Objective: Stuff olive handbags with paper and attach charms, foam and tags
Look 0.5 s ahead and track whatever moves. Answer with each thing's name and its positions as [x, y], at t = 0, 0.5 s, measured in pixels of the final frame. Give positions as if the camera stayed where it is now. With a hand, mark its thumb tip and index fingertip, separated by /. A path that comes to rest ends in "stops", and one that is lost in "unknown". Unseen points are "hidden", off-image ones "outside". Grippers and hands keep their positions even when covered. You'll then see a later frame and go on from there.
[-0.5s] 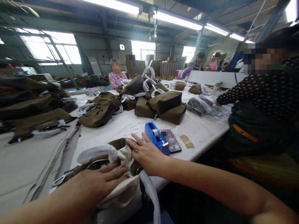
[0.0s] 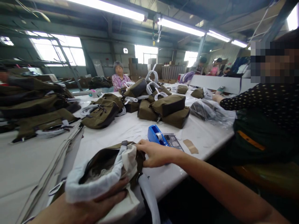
crumpled paper wad: [125, 184] [121, 159]
left hand: [102, 198]/[129, 189] [120, 169]/[130, 158]
right hand: [142, 164]/[132, 154] [136, 166]/[120, 144]

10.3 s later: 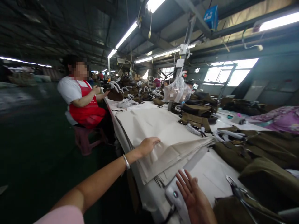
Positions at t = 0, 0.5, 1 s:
large sheet of packing paper: [156, 132] [156, 156] [154, 159]
left hand: [162, 144]/[161, 143] [152, 200]/[160, 210] [170, 171]/[170, 161]
right hand: [195, 176]/[184, 170] [186, 167]/[178, 165] [182, 182]/[177, 178]

